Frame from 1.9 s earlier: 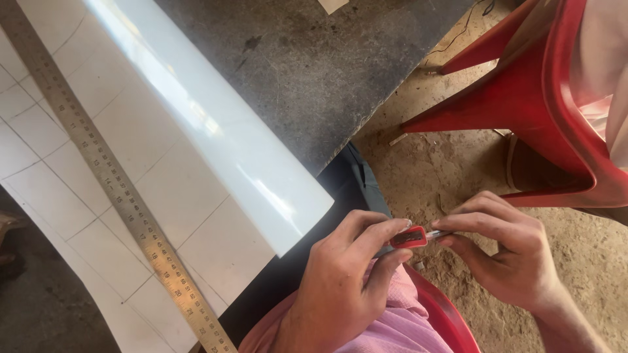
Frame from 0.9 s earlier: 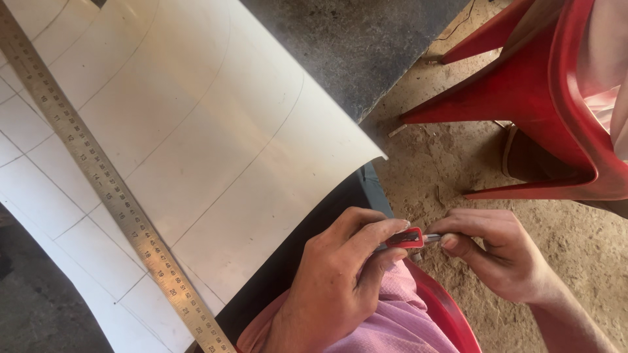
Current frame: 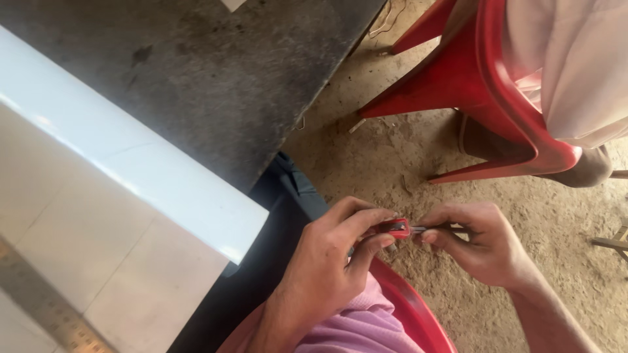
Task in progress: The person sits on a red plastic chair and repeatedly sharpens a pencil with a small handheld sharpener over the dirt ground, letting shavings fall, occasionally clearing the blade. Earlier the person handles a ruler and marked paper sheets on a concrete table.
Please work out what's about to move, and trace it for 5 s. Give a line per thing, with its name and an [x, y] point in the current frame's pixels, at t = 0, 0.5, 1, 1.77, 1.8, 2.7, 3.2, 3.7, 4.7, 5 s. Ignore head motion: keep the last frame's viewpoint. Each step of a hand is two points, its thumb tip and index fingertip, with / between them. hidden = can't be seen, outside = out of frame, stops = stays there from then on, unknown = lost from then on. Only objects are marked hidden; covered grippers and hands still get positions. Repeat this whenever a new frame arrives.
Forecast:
small red pencil sharpener: [394, 228] [400, 185] [395, 187] [388, 190] [387, 191] [382, 197] [373, 202] [380, 219] [385, 215] [387, 217]
dark striped pencil: [438, 229] [453, 202] [460, 185] [427, 191] [426, 191] [423, 201] [409, 204] [420, 219] [424, 214] [416, 216]
left hand: [392, 240]/[391, 215] [399, 200]/[399, 181] [391, 189]/[403, 173] [385, 200]/[389, 180] [384, 201]/[389, 181] [377, 209]/[384, 189] [378, 212]/[377, 193] [385, 234]/[385, 221] [395, 227]/[391, 215] [393, 227]/[392, 221]
right hand: [425, 237]/[422, 230] [441, 203]/[437, 201] [449, 190]/[457, 178] [423, 193]/[430, 183] [423, 194]/[429, 184] [411, 210]/[413, 194] [409, 214]/[403, 195] [405, 234]/[402, 231] [423, 226]/[418, 212] [420, 221]/[426, 219]

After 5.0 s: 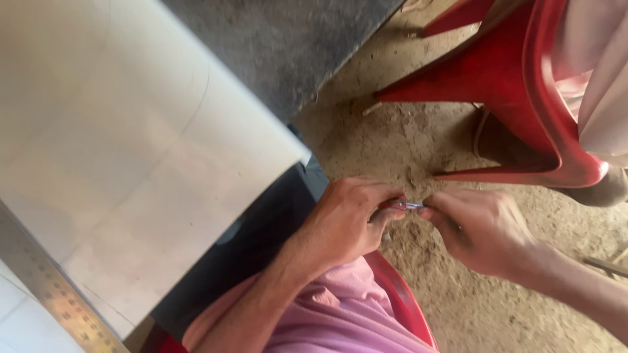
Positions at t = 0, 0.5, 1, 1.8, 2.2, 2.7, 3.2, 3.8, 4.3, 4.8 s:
small red pencil sharpener: [396, 204] [399, 196] [379, 201] [378, 201] [380, 196] [390, 184] [415, 194] [410, 192] [408, 196] [408, 191]
dark striped pencil: [425, 208] [428, 201] [416, 207] [409, 206] [414, 201] [423, 196] [438, 209] [429, 202] [430, 211] [433, 202]
left hand: [401, 215]/[401, 210] [400, 210]/[404, 205] [383, 216]/[381, 213] [385, 214]/[378, 209] [386, 212]/[380, 210] [400, 197]/[395, 194] [421, 205]/[415, 203] [416, 201]/[413, 195] stops
right hand: [429, 214]/[435, 213] [432, 207]/[440, 197] [416, 215]/[421, 204] [417, 210]/[415, 200] [416, 209]/[420, 197] [421, 200]/[423, 198] [433, 204]/[431, 213] [429, 201]/[427, 210] [426, 203]/[433, 224] [431, 210]/[437, 204]

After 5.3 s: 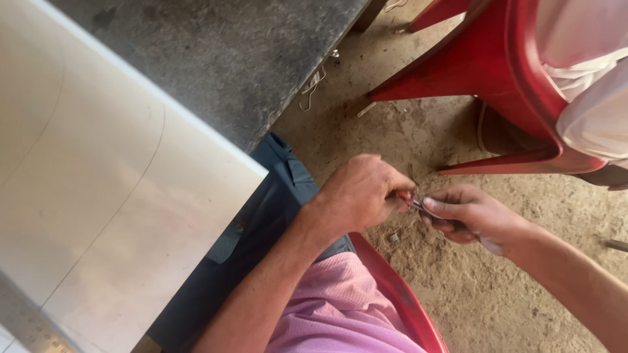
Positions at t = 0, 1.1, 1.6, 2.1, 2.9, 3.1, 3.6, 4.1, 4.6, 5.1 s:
small red pencil sharpener: [404, 197] hidden [407, 195] [402, 182] [401, 186] [402, 190] [396, 194] [398, 198] [400, 195] [392, 170]
dark striped pencil: [433, 215] [455, 206] [450, 198] [447, 195] [444, 196] [445, 200] [438, 214] [438, 222] [443, 224] [449, 193]
left hand: [406, 203]/[413, 193] [384, 178]/[392, 146] [412, 202]/[420, 167] [411, 194]/[412, 166] [406, 202]/[410, 178] [408, 207]/[411, 179] [401, 209]/[409, 187] [403, 214]/[415, 191] [400, 209]/[412, 192] [396, 181]/[396, 170]
right hand: [427, 203]/[426, 222] [446, 210]/[451, 210] [441, 190]/[437, 195] [438, 187]/[434, 193] [429, 204]/[436, 190] [432, 209]/[435, 196] [437, 208]/[428, 222] [446, 220]/[434, 227] [442, 208]/[435, 230] [436, 199]/[443, 192]

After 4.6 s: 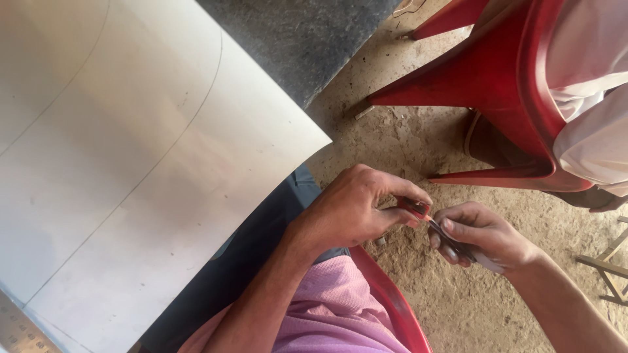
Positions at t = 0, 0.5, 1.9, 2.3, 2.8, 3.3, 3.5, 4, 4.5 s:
small red pencil sharpener: [414, 208] [402, 180] hidden [416, 203] [413, 206] [417, 199] [418, 209] [409, 218] [404, 215]
dark striped pencil: [447, 237] [455, 206] hidden [442, 210] [442, 213] [441, 210] [436, 227] [427, 230] [427, 227]
left hand: [414, 222]/[426, 205] [405, 192]/[405, 180] [457, 161]/[453, 158] [425, 220]/[424, 204] [430, 222]/[426, 209] [431, 212]/[423, 206] [431, 222]/[430, 206] [426, 225]/[421, 211] [423, 228]/[412, 216]
right hand: [448, 222]/[439, 243] [441, 212]/[448, 205] unknown

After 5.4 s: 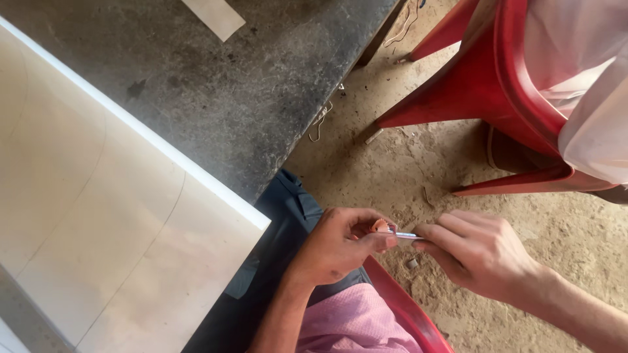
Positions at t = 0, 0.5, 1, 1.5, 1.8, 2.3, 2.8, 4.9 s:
small red pencil sharpener: [383, 229] [379, 229] [386, 241] [382, 243] [379, 238] [376, 236] [380, 225] hidden
dark striped pencil: [417, 237] [414, 238] [422, 247] [418, 250] [417, 244] [414, 241] [419, 233] hidden
left hand: [395, 238]/[391, 237] [390, 241]/[382, 237] [394, 254]/[404, 227] [389, 257]/[395, 231] [386, 251]/[391, 225] [387, 251]/[388, 225] [392, 240]/[388, 225] [369, 201]/[372, 192]
right hand: [421, 249]/[423, 234] [418, 250]/[416, 233] [420, 265]/[418, 241] [411, 259]/[407, 251] [421, 252]/[422, 237] [426, 255]/[426, 237] [432, 245]/[433, 231] [425, 204]/[419, 226]

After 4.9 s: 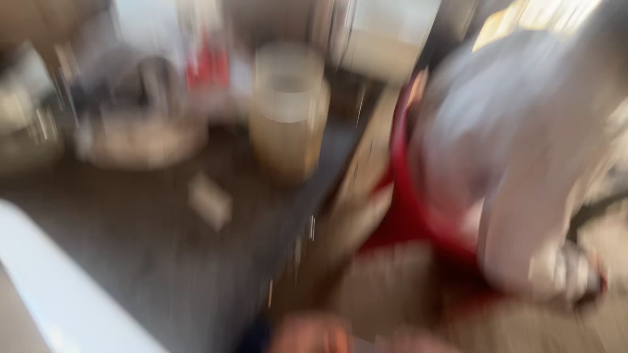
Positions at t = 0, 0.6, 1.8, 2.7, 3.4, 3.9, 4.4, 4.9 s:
dark striped pencil: hidden [409, 341] [412, 351] outside [411, 351] outside outside outside
left hand: [335, 328]/[337, 319] [347, 325]/[335, 282] outside/[375, 337] outside/[373, 338] outside/[370, 335] outside/[371, 339] outside/[374, 343] outside/[377, 345]
right hand: [389, 327]/[389, 351] [413, 351]/[414, 352] outside/[406, 345] outside outside/[403, 345] outside outside/[403, 352] outside

